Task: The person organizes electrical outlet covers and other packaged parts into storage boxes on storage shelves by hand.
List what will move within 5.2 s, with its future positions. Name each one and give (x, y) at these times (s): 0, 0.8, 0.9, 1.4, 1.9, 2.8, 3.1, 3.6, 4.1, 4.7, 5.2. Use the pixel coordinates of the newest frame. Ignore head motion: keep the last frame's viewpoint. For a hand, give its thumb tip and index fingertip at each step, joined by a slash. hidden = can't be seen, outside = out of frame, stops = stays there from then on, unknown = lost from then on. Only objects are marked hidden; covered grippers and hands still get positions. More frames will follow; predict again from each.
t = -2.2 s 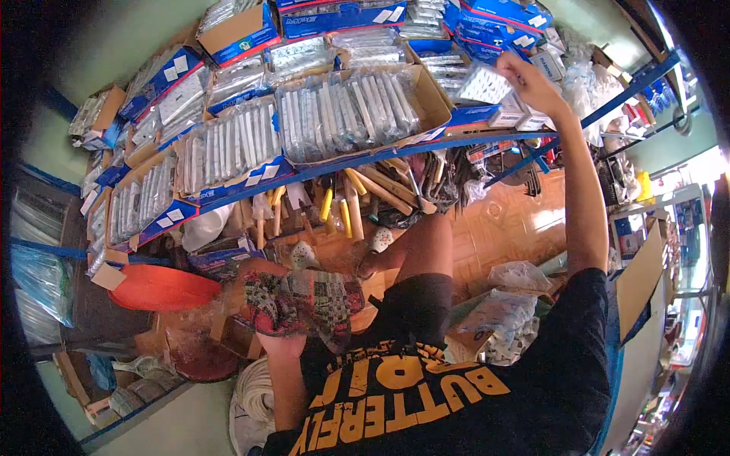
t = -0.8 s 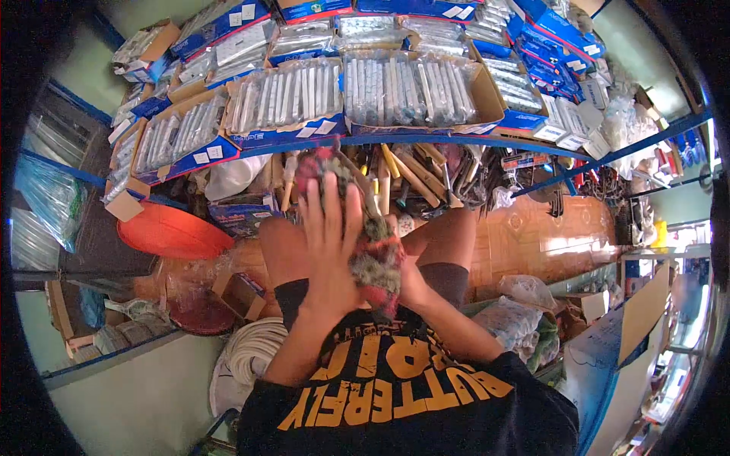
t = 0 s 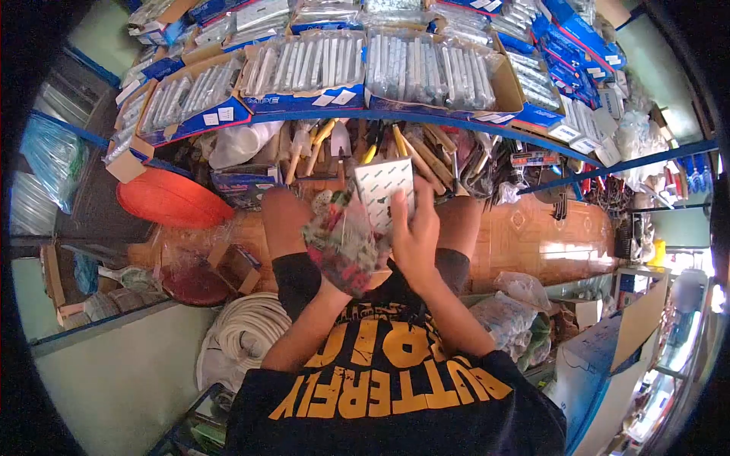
red and green patterned cloth: (340, 239) (424, 255) (416, 251) (374, 246) (340, 231) (330, 236) (322, 223) (380, 241) (377, 235) (385, 223) (407, 221)
plastic-wrapped white outlet cover: (384, 194) (429, 183) (435, 187) (409, 202) (373, 202) (379, 231) (383, 231) (401, 193) (435, 201) (440, 216) (509, 159)
left hand: (358, 231)/(359, 203) (415, 267)/(437, 237) (410, 270)/(431, 242) (376, 243)/(363, 188) (362, 228)/(340, 195) (343, 245)/(330, 200) (326, 224)/(307, 190) (397, 256)/(381, 215) (391, 232)/(386, 203) (388, 221)/(383, 194) (416, 201)/(418, 190)
right hand: (397, 195)/(409, 180) (466, 184)/(412, 167) (472, 184)/(422, 166) (428, 209)/(393, 195) (378, 236)/(387, 214) (390, 246)/(388, 229) (400, 240)/(399, 224) (421, 217)/(419, 200) (457, 193)/(452, 189) (505, 200)/(494, 183) (527, 155)/(523, 142)

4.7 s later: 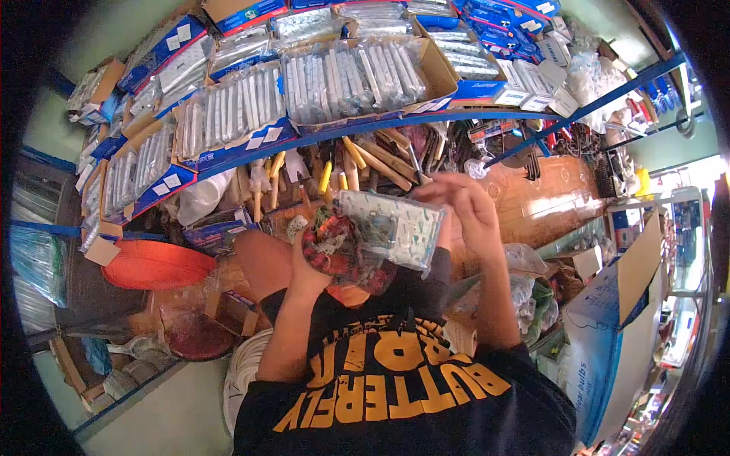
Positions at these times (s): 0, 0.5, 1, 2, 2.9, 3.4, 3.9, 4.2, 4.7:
red and green patterned cloth: (341, 249) (363, 240) (335, 261) (330, 265) (320, 271) (318, 270) (383, 231) (351, 211) (337, 216)
plastic-wrapped white outlet cover: (390, 229) (445, 151) (474, 60) (467, 65) hidden hidden hidden hidden hidden
plastic-wrapped white outlet cover: hidden hidden hidden hidden (466, 57) (505, 28) (388, 155) (378, 162) (359, 173)
left hand: (343, 246)/(333, 220) (365, 219)/(367, 206) (332, 240)/(335, 230) (328, 245)/(330, 237) (311, 252)/(316, 245) (310, 252)/(314, 243) (397, 266)/(377, 210) (379, 225)/(351, 164) (375, 258)/(333, 182)
right hand: (451, 196)/(434, 182) (463, 141)/(456, 128) (486, 56)/(486, 46) (485, 79)/(481, 73) (483, 64)/(481, 57) (519, 38)/(512, 27) (440, 162)/(386, 147) (401, 214)/(360, 219) (382, 209)/(346, 176)

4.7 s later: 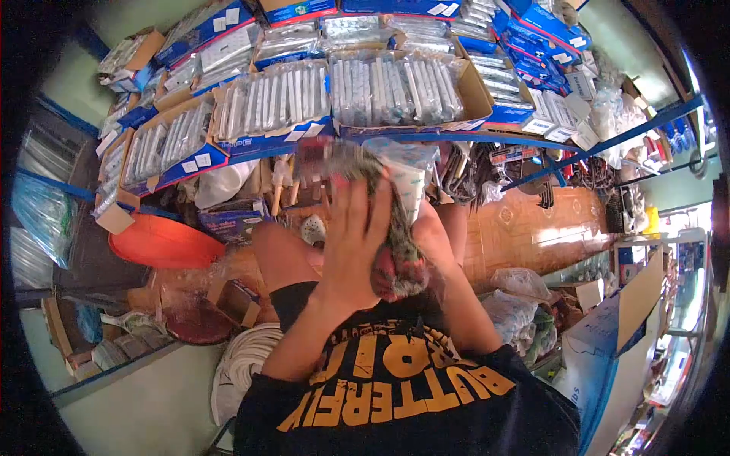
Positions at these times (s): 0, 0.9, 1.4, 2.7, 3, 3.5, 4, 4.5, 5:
red and green patterned cloth: (379, 217) (404, 223) (454, 231) (464, 44) (463, 41) (463, 40) (469, 50) (475, 61) (467, 55)
plastic-wrapped white outlet cover: (405, 179) (421, 166) (459, 165) (559, 80) (511, 80) (505, 85) (515, 86) (518, 87) (509, 92)
left hand: (406, 261)/(382, 183) (427, 255)/(396, 174) (453, 261)/(450, 199) (494, 88)/(500, 70) (488, 81)/(501, 72) (483, 68)/(495, 71) (491, 78)/(494, 74) (500, 103)/(500, 99) (491, 79)/(488, 75)
right hand: (424, 215)/(388, 180) (448, 184)/(408, 177) (499, 185)/(464, 157) (570, 85)/(576, 71) (522, 85)/(517, 71) (514, 90)/(508, 77) (524, 90)/(521, 79) (521, 91)/(518, 80) (520, 101)/(515, 89)

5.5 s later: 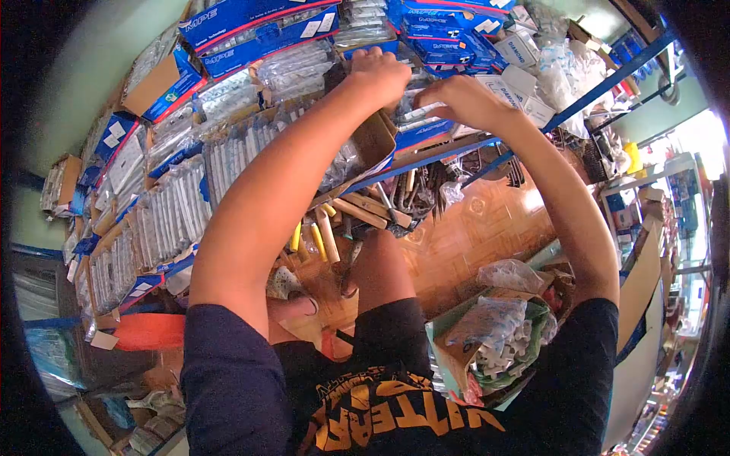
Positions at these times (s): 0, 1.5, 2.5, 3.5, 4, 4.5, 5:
red and green patterned cloth: (338, 75) (267, 358) (285, 363) (291, 313) (304, 312) (304, 336) (331, 288)
plastic-wrapped white outlet cover: hidden (334, 284) (291, 322) hidden hidden (325, 326) (442, 165)
left hand: (390, 98)/(393, 82) (254, 346)/(250, 328) (279, 351)/(260, 333) (318, 353)/(291, 319) (336, 357)/(308, 320) (290, 322)/(288, 301) (373, 212)/(367, 181)
right hand: (437, 113)/(421, 105) (360, 279)/(341, 260) (315, 317)/(311, 287) (337, 313)/(309, 299) (342, 299)/(319, 284) (334, 320)/(320, 306) (495, 162)/(431, 129)

